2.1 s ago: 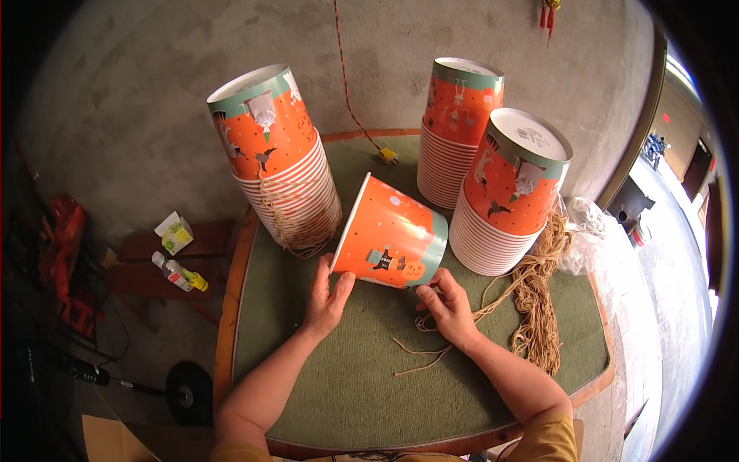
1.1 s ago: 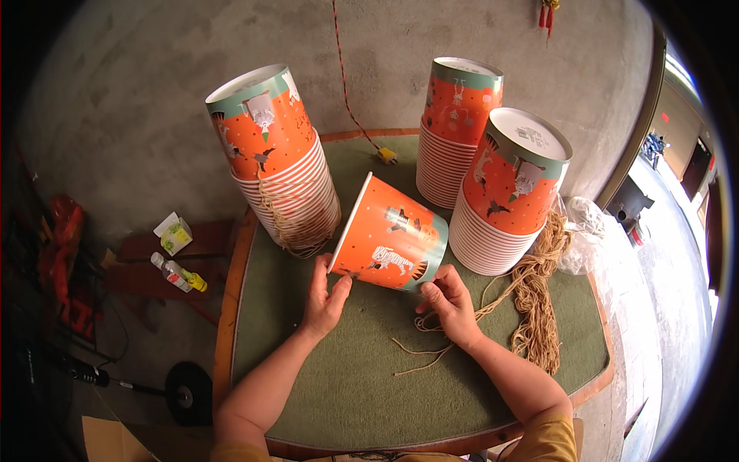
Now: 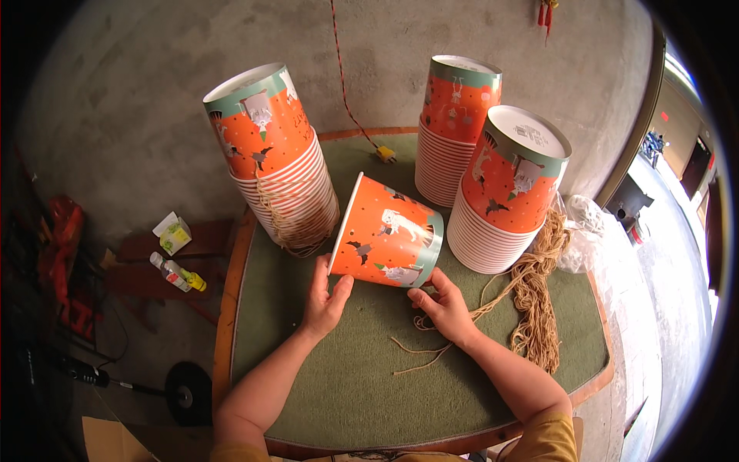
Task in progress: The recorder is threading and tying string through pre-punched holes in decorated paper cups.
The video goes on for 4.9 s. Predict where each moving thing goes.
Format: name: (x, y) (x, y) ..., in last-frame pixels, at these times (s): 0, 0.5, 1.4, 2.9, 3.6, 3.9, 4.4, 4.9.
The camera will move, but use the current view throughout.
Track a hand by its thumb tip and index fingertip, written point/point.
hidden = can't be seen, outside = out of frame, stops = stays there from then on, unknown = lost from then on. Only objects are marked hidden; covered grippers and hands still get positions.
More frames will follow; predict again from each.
orange Halloween paper cup: (387, 234) (386, 232) (367, 235) (368, 252) (382, 257) (383, 256) (380, 247) (397, 221)
left hand: (349, 277)/(344, 256) (348, 271)/(344, 254) (316, 194)/(324, 199) (318, 201)/(330, 202) (332, 218)/(350, 219) (332, 217)/(348, 220) (327, 211)/(338, 210) (324, 242)/(324, 230)
right hand: (411, 291)/(414, 285) (422, 279)/(425, 277) (413, 234)/(429, 233) (391, 278)/(409, 202) (401, 248)/(417, 208) (402, 243)/(417, 206) (402, 251)/(419, 197) (464, 196)/(434, 192)

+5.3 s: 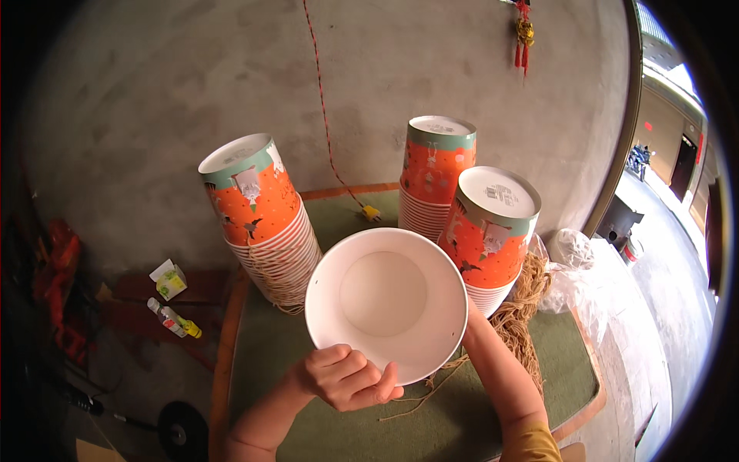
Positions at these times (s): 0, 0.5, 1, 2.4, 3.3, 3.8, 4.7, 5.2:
orange Halloween paper cup: (387, 305) (389, 319) (385, 317) (380, 324) (396, 316) (396, 310) (367, 333) (365, 308)
left hand: (400, 385)/(395, 366) (354, 410)/(270, 316) (319, 298)/(330, 266) (314, 284)/(339, 277) (324, 281)/(329, 285) (320, 280)/(322, 282) (323, 301)/(333, 293) (333, 304)/(328, 288)
right hand: (426, 264)/(405, 257) (427, 278)/(406, 277) (419, 284)/(400, 286) (413, 273)/(383, 277) (377, 326)/(381, 304) (369, 331)/(365, 309) (405, 299)/(412, 264) outside/(268, 435)

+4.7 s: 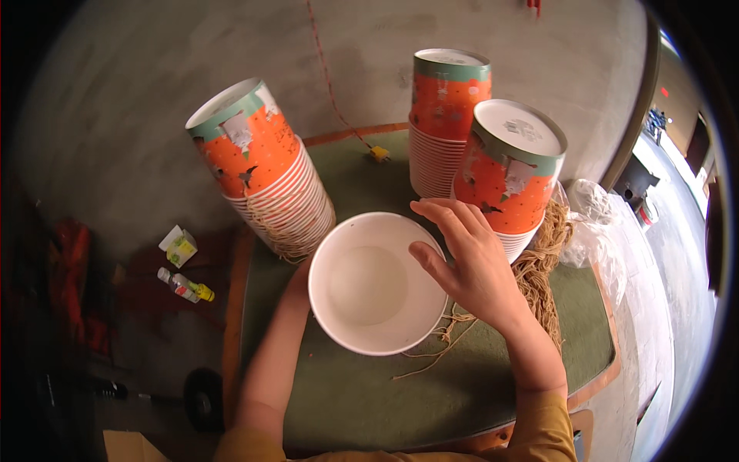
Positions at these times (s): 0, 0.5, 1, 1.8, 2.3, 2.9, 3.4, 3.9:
orange Halloween paper cup: (378, 283) (375, 255) (371, 254) (379, 255) (367, 251) stops
strand of tan twine: (453, 323) (453, 323) (453, 323) (450, 323) (435, 356) (390, 305) (389, 291) (376, 297)
left hand: (330, 250)/(341, 240) (341, 252)/(335, 236) (334, 246)/(329, 235) (326, 243)/(332, 236) (295, 358)/(308, 360) (392, 323)/(407, 290) (373, 291)/(380, 295) (366, 291)/(367, 297)
right hand: (417, 246)/(424, 205) (303, 432)/(275, 404) (316, 435)/(292, 420) (422, 376)/(417, 368) (321, 438)/(317, 428) (388, 319)/(398, 296) (398, 298)/(406, 283) (383, 306)/(386, 288)

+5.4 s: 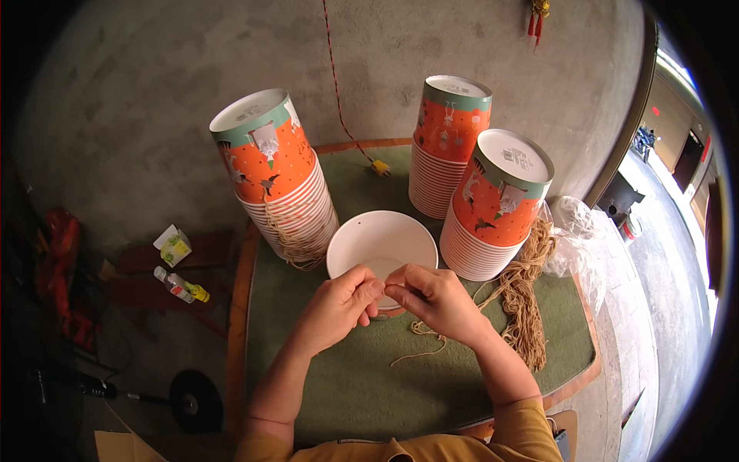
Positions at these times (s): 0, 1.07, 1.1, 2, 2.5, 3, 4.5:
orange Halloween paper cup: (382, 254) (351, 260) (351, 260) (351, 261) (350, 262) (340, 277) (359, 268)
strand of tan twine: (385, 285) (428, 326) (427, 327) (392, 272) (387, 272) (381, 277) (425, 323)
left hand: (380, 283)/(376, 298) (358, 283)/(366, 255) (358, 283)/(365, 254) (357, 294)/(373, 257) (364, 275)/(372, 262) (372, 280)/(374, 282) (392, 286)/(391, 290)
right hand: (393, 294)/(396, 291) (405, 274)/(410, 269) (403, 274)/(409, 269) (392, 277)/(397, 271) (390, 279)/(393, 271) (388, 286)/(394, 279) (404, 291)/(405, 305)

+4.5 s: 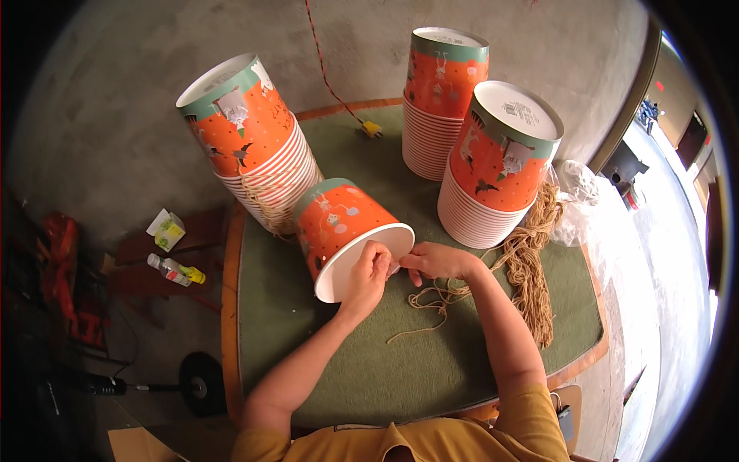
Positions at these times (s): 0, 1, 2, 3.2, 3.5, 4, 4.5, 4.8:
orange Halloween paper cup: (351, 237) (351, 238) (356, 229) (362, 228) stops
left hand: (388, 255)/(387, 259) (386, 263)/(388, 262) (396, 265)/(390, 261) (401, 264)/(398, 262) (399, 265)/(398, 264) (395, 266)/(399, 264) (393, 273)/(393, 262) (391, 273)/(393, 260)
right hand: (400, 260)/(403, 275) (400, 263)/(404, 277) (393, 255)/(397, 258) (410, 273)/(410, 261) (407, 275)/(408, 267) (410, 278)/(405, 269) (411, 277)/(404, 269) (410, 275)/(403, 262)

